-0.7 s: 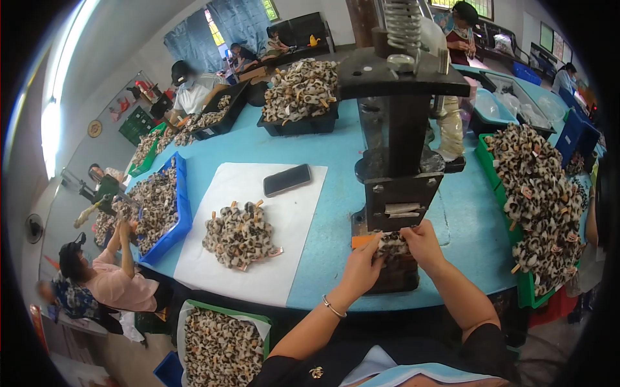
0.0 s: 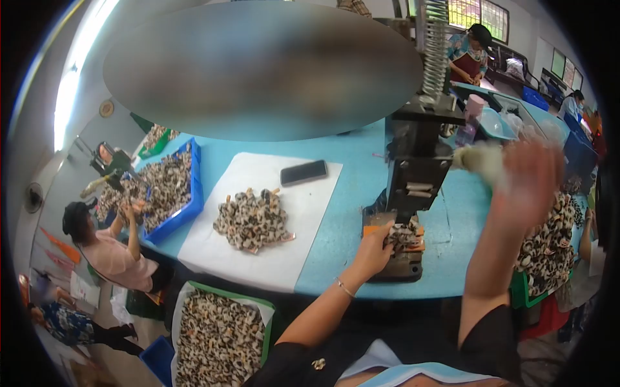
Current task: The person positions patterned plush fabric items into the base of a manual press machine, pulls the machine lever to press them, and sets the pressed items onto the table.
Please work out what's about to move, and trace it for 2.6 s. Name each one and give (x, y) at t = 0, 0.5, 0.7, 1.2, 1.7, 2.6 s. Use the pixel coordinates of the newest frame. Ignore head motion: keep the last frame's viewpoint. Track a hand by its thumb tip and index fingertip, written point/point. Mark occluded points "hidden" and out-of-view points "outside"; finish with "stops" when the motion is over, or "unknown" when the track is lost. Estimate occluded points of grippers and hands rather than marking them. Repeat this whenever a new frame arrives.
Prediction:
patterned plush fabric item: (405, 235) (404, 233) (403, 232) (390, 253) (252, 219) hidden
wrapped press lever with red knob: (487, 161) (449, 92) (451, 81) stops
left hand: (390, 243)/(391, 221) (395, 246)/(397, 224) (392, 245)/(391, 220) (393, 257)/(383, 228) (244, 220)/(246, 215) (383, 268)/(390, 259)
right hand: (535, 116)/(525, 133) (454, 47)/(434, 51) (445, 175)/(441, 180) (396, 253)/(402, 245) (371, 272)/(371, 263) (472, 267)/(472, 263)

